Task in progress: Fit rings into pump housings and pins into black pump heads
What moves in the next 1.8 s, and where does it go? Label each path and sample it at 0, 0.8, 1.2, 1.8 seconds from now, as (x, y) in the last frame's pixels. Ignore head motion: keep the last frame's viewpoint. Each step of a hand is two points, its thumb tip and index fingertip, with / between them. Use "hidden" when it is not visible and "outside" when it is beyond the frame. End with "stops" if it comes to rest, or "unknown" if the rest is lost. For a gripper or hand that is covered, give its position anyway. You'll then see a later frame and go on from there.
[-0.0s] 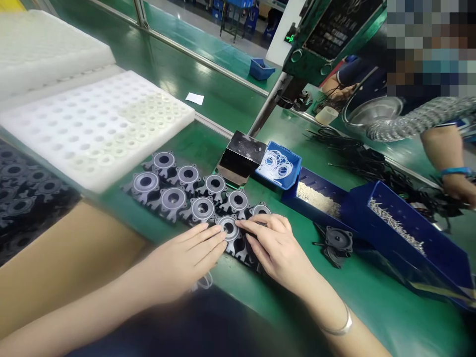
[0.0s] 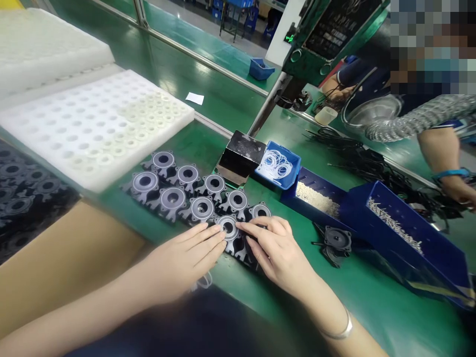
thin white sealing ring: hidden (240, 262) (259, 249) (259, 252)
bunch of white sealing rings: (202, 281) (222, 285) (215, 295) (221, 297)
left hand: (205, 259)/(225, 246) (234, 259)/(243, 244) (232, 263)/(247, 250) (236, 271)/(256, 259)
right hand: (253, 240)/(241, 224) (250, 264)/(256, 271) (267, 242)/(273, 254) (269, 254)/(262, 235)

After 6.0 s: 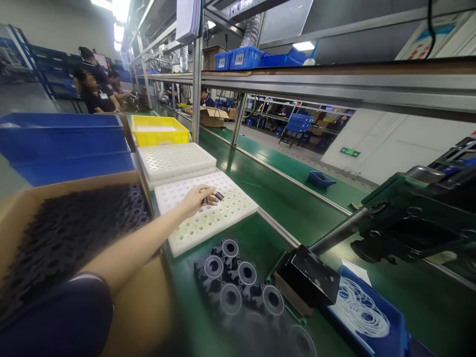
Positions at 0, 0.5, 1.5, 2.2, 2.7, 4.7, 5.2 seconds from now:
cream-topped pump rotor: (219, 196) (260, 287) (258, 281) (241, 266) (232, 240) (230, 246) (230, 246)
cream-topped pump rotor: (210, 199) (244, 287) (243, 290) (226, 264) (221, 240) (214, 265) (214, 265)
left hand: (217, 188)/(213, 195) (261, 297)/(267, 277) (254, 268)/(268, 273) (251, 273)/(250, 259) (235, 247)/(235, 238) (226, 205)/(223, 202) (225, 192)/(223, 199)

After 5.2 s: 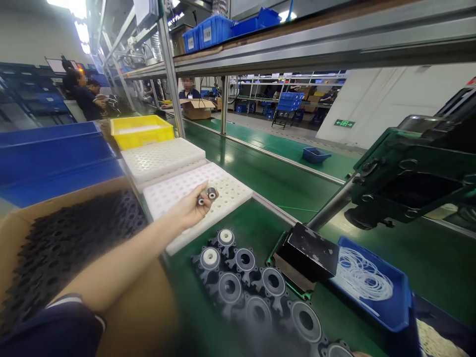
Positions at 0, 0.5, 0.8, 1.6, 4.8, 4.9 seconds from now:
cream-topped pump rotor: (211, 193) (239, 241) (255, 278) (244, 265) (246, 261) (246, 261)
cream-topped pump rotor: (201, 200) (225, 250) (238, 288) (227, 271) (231, 293) (231, 293)
cream-topped pump rotor: hidden hidden hidden hidden (251, 217) (257, 225)
cream-topped pump rotor: hidden hidden hidden hidden (232, 235) (239, 243)
left hand: (211, 181)/(210, 189) (226, 224)/(233, 230) (244, 253)/(250, 262) (246, 270)/(255, 256) (236, 213)/(245, 213) (243, 222)/(251, 222)

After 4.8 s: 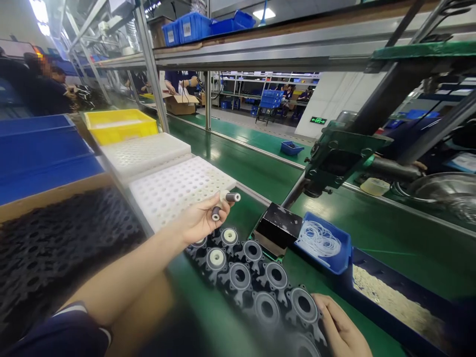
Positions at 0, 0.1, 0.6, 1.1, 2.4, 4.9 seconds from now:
cream-topped pump rotor: (231, 197) (236, 202) (256, 256) (257, 265) (251, 250) (251, 252)
cream-topped pump rotor: (216, 213) (222, 218) (245, 262) (245, 268) hidden hidden
left hand: (219, 195)/(226, 194) (225, 201)/(232, 200) (258, 247)/(255, 252) (251, 273)/(267, 250) (254, 256)/(260, 253) (218, 171)/(214, 173)

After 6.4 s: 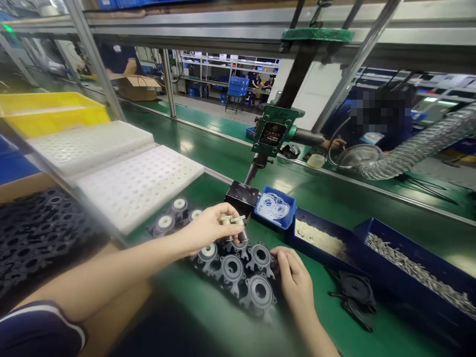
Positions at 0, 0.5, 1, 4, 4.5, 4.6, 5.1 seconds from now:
cream-topped pump rotor: (239, 227) (247, 236) (242, 231) (240, 238) stops
cream-topped pump rotor: (226, 222) (233, 236) (230, 228) (233, 267) stops
cream-topped pump rotor: hidden hidden hidden (196, 170) (210, 187) (215, 192) (232, 216)
cream-topped pump rotor: hidden hidden hidden (185, 173) (203, 200) (208, 202) (224, 228)
left hand: (247, 227)/(236, 221) (240, 241)/(254, 215) (247, 239)/(254, 230) (191, 164)/(195, 165) (206, 181)/(208, 181) (210, 186)/(212, 184) (231, 206)/(232, 211)
right hand: (280, 253)/(270, 255) (279, 253)/(270, 260) (279, 252)/(269, 261) (273, 250)/(269, 257) (273, 252)/(269, 263) stops

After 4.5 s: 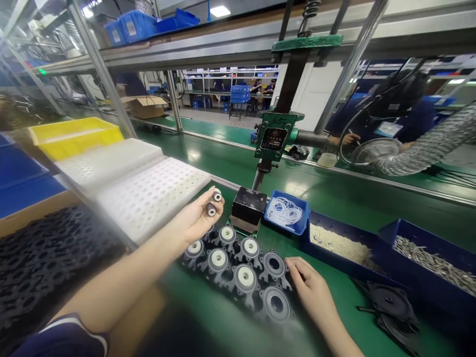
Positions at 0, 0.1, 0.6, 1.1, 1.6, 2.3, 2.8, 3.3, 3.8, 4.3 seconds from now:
cream-topped pump rotor: (216, 195) (222, 200) (239, 224) (269, 253) (285, 275) (286, 267) (306, 291) (289, 269) (281, 270) (280, 268)
cream-topped pump rotor: (210, 209) (215, 211) (232, 237) (255, 254) (268, 276) (271, 263) (274, 263) (276, 263) hidden hidden
left hand: (212, 189)/(214, 189) (216, 194)/(217, 192) (238, 214)/(239, 219) (274, 267)/(270, 252) (264, 267)/(300, 261) (285, 273)/(292, 263) (291, 293)/(320, 284) (293, 282)/(296, 268) (281, 279)/(285, 267) (283, 280)/(302, 250)
right hand: (287, 261)/(284, 273) (287, 261)/(284, 274) (286, 261)/(284, 275) (287, 262)/(282, 273) (287, 264)/(284, 275) (286, 264)/(284, 277) stops

